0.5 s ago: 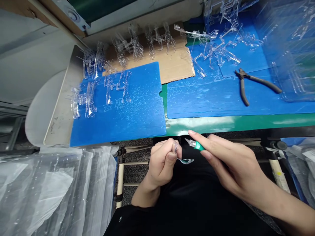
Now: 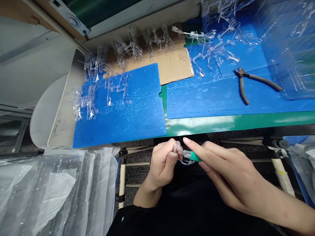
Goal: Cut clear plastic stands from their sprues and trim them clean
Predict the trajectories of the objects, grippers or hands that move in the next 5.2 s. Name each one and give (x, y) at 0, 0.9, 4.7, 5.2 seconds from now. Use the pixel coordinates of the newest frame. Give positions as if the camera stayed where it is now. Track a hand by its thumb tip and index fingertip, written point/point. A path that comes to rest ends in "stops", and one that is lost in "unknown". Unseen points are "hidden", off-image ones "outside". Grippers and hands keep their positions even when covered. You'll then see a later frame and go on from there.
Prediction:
green utility knife: (194, 156) (200, 138) (187, 91) (214, 87)
right hand: (205, 162)/(186, 141) (207, 146)/(195, 126) (184, 95)/(187, 88) (245, 94)/(263, 79)

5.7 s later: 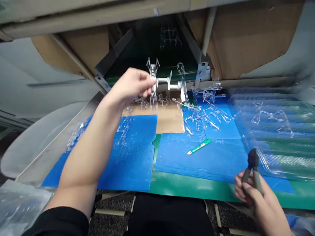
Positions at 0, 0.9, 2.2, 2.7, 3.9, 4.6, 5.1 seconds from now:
gray-handled cutting pliers: (253, 172) (140, 204) (163, 212) (173, 216) (156, 204) (164, 199) (185, 191)
clear plastic stand: (154, 83) (136, 180) (139, 154) stops
clear plastic stand: (183, 85) (164, 170) (173, 157) (164, 158) (147, 181) (154, 179) (161, 158)
clear plastic sprue: (169, 83) (150, 175) (162, 159) (155, 163) (162, 180) (168, 176) (166, 157)
left hand: (159, 81)/(153, 90) (128, 175)/(132, 186) (152, 143)/(152, 141) (152, 152)/(148, 154) (148, 189)/(143, 196) (159, 182)/(152, 192) (165, 161)/(154, 167)
right hand: (237, 177)/(232, 175) (135, 214)/(141, 216) (155, 222)/(161, 230) (165, 227)/(169, 232) (150, 215)/(153, 217) (159, 208)/(163, 216) (178, 199)/(180, 204)

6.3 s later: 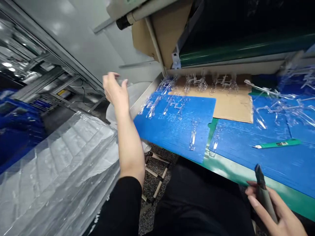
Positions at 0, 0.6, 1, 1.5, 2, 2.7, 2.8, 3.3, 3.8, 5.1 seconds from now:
green utility knife: (278, 144) (278, 144) (257, 144) (234, 176) (227, 182) (229, 188) (230, 188) (242, 174) (229, 190) (243, 197)
gray-handled cutting pliers: (263, 190) outside outside stops
clear plastic stand: (215, 140) (216, 139) (217, 138) (196, 160) (200, 168) (204, 171) (205, 172) (208, 179) (210, 181) (217, 186)
left hand: (133, 81)/(125, 80) (224, 130)/(216, 128) (227, 135)/(221, 135) (203, 163)/(209, 163) (208, 170)/(213, 169) (214, 175)/(218, 175) (215, 176)/(219, 175) (215, 179)/(222, 184) (216, 181)/(219, 192) (226, 189)/(223, 195)
right hand: (249, 195)/(250, 187) outside (263, 146)/(256, 144) (233, 176)/(225, 168) (230, 183)/(222, 169) (236, 190)/(226, 174) (237, 190)/(227, 175) (245, 178)/(237, 161) (240, 197)/(228, 177) (226, 194)/(230, 187)

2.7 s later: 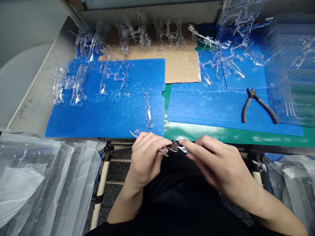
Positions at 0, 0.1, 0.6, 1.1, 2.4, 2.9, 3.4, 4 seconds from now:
green utility knife: (187, 151) (188, 150) (196, 133) (186, 154) (197, 155) (212, 133) (194, 149) (183, 167)
clear plastic stand: (163, 146) (164, 146) (168, 151) (171, 152) (177, 154) (163, 146) (145, 155) (155, 159)
left hand: (167, 149)/(172, 145) (168, 149)/(173, 146) (169, 152)/(177, 154) (170, 154)/(176, 162) (180, 158)/(181, 163) (154, 175)/(156, 150) (153, 163)/(160, 156) (163, 178)/(162, 163)
right hand: (190, 153)/(180, 141) (191, 153)/(181, 141) (197, 137)/(189, 123) (193, 159)/(180, 146) (180, 165)/(183, 154) (196, 132)/(197, 136) (192, 157)/(184, 146) (185, 176)/(174, 161)

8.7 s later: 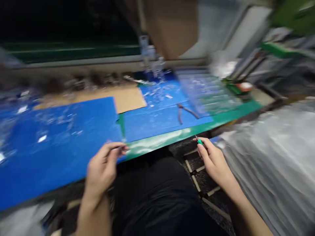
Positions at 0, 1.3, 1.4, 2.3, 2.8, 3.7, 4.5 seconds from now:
green utility knife: (200, 143) (151, 152) (152, 152) (141, 168) (143, 171) (146, 155) (150, 160)
clear plastic stand: (117, 148) (119, 166) (120, 166) (126, 168) (128, 169) stops
left hand: (120, 153)/(128, 150) (122, 166)/(127, 164) (124, 166)/(129, 165) (123, 170)/(132, 176) (126, 170)/(132, 177) (128, 168)/(136, 175) (126, 168)/(137, 169)
right hand: (201, 147)/(196, 145) (147, 155)/(142, 150) (148, 153)/(142, 149) (145, 167)/(128, 158) (146, 167)/(127, 161) (147, 155)/(136, 148) (139, 163)/(138, 164)

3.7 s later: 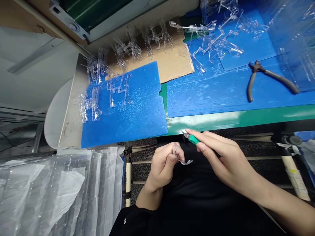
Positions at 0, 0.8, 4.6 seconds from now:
green utility knife: (194, 140) (200, 149) (195, 99)
right hand: (199, 144)/(185, 131) (189, 155)/(188, 155) (211, 86)/(217, 72)

